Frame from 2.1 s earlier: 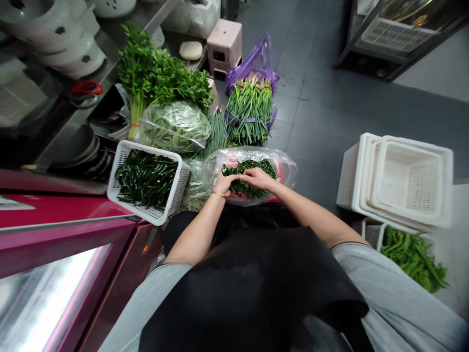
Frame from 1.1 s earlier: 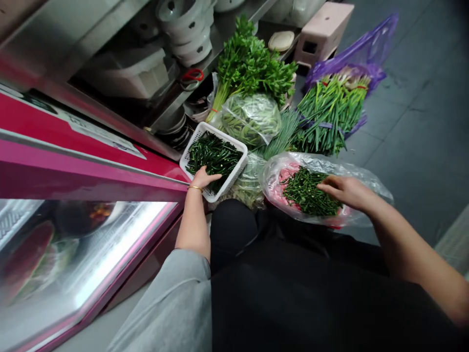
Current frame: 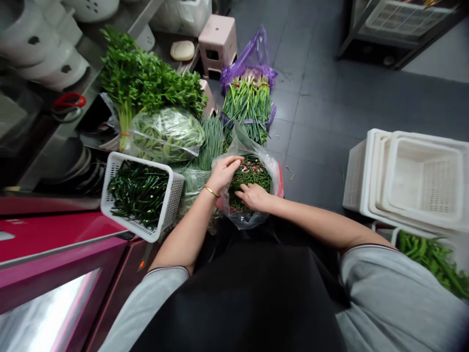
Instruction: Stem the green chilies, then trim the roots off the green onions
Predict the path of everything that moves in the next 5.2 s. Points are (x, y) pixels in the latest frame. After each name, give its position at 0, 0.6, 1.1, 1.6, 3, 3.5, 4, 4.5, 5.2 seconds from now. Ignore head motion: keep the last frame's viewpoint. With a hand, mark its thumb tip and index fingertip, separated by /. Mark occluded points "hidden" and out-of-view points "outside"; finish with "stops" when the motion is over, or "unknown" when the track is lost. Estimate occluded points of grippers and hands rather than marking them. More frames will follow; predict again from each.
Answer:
clear plastic bag of green chilies: (249, 180) (246, 182) (246, 183) (242, 183) (243, 183) (243, 183) (244, 188) (244, 189) (247, 175)
handful of green chilies: hidden hidden hidden hidden hidden (224, 180) (221, 180) (200, 174) (187, 157)
left hand: (242, 162)/(246, 161) (227, 192)/(227, 194) (228, 194)/(228, 197) (219, 183)/(221, 180) (242, 196)/(242, 203) (233, 178)/(231, 182) (227, 180)/(225, 183) (211, 174)/(207, 176) (202, 151)/(192, 156)
right hand: (243, 197)/(239, 191) (244, 183)/(241, 180) (243, 166)/(241, 167) (245, 182)/(247, 180) (240, 173)/(247, 181) (236, 174)/(237, 175) (234, 173)/(234, 161) (265, 146)/(263, 146) (252, 187)/(249, 179)

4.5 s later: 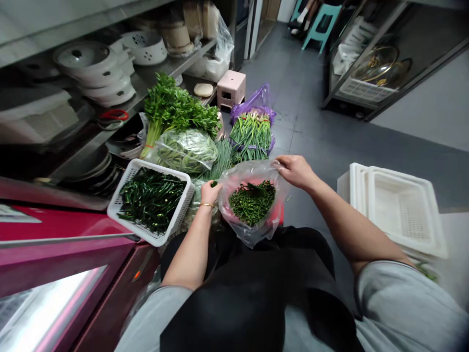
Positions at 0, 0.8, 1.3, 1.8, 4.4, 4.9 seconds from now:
clear plastic bag of green chilies: (252, 199) (257, 187) (251, 195) stops
handful of green chilies: (213, 184) (212, 166) (201, 177) (242, 187) (236, 188) (243, 184)
left hand: (223, 185)/(219, 187) (224, 163)/(216, 166) (212, 180)/(206, 180) (256, 192)/(251, 190) (245, 182)/(240, 184) (247, 188)/(247, 182)
right hand: (273, 165)/(270, 165) (260, 197)/(257, 190) (265, 220)/(264, 219) (250, 179)/(251, 184) unknown

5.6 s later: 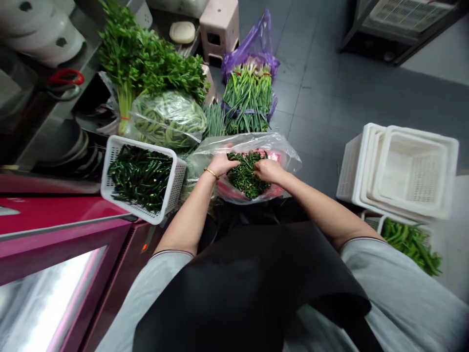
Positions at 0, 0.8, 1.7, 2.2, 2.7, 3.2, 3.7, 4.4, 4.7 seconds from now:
handful of green chilies: (233, 157) (236, 172) (256, 155) (240, 147) (227, 157) (252, 159) (237, 154) (238, 175) (227, 164)
left hand: (240, 164)/(239, 156) (245, 162)/(243, 162) (259, 163)/(257, 158) (253, 140)/(248, 143) (241, 148)/(236, 154) (251, 168)/(255, 162) (247, 159)/(242, 156) (248, 165)/(242, 166) (237, 159)/(237, 160)
right hand: (253, 173)/(254, 173) (266, 176)/(265, 172) (263, 165)/(264, 165) (245, 165)/(252, 172) (254, 183)/(259, 182) (257, 164)/(259, 165) unknown

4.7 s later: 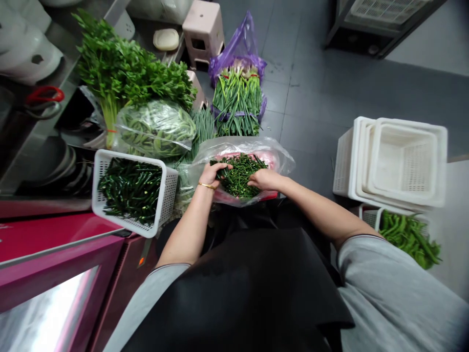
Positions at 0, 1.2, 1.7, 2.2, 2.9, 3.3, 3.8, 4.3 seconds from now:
handful of green chilies: (218, 169) (223, 176) (233, 178) (225, 172) (228, 164) (224, 162) (230, 164) (222, 169)
left hand: (228, 164)/(228, 165) (229, 167)/(226, 165) (244, 170)/(238, 168) (236, 169)/(236, 165) (242, 161)/(238, 161) (236, 160)/(232, 158) (244, 169)/(241, 167) (231, 160)/(229, 160)
right hand: (247, 182)/(251, 183) (246, 162)/(249, 158) (243, 165)/(242, 166) (256, 169)/(257, 167) (249, 163)/(244, 163) (252, 168)/(250, 169) (239, 163)/(242, 166) (253, 160)/(254, 159)

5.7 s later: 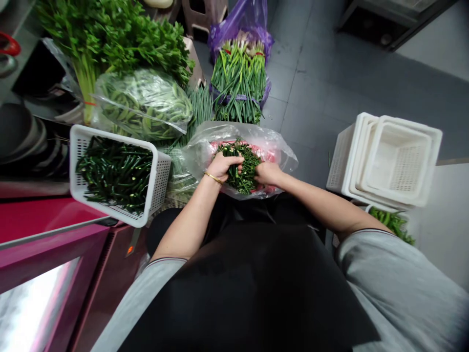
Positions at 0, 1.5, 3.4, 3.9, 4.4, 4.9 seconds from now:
right hand: (253, 177)/(257, 178) (287, 158)/(291, 145) (252, 176)/(246, 172) (247, 146)/(245, 146) (270, 176)/(269, 179) (261, 167)/(259, 165)

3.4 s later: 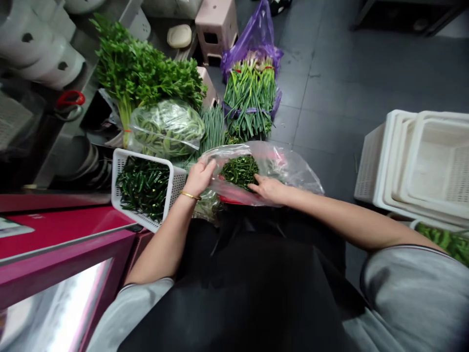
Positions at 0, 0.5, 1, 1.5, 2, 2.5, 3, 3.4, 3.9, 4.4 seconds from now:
handful of green chilies: hidden hidden hidden hidden hidden hidden (228, 177) (239, 179) (230, 176) (211, 185)
right hand: (259, 188)/(253, 183) (254, 158)/(253, 158) (279, 187)/(278, 190) (269, 178)/(268, 175) (270, 175)/(272, 178) (246, 169)/(257, 179) (260, 179)/(262, 174) (256, 172)/(257, 174) (239, 174)/(243, 175) (241, 189)/(247, 186)

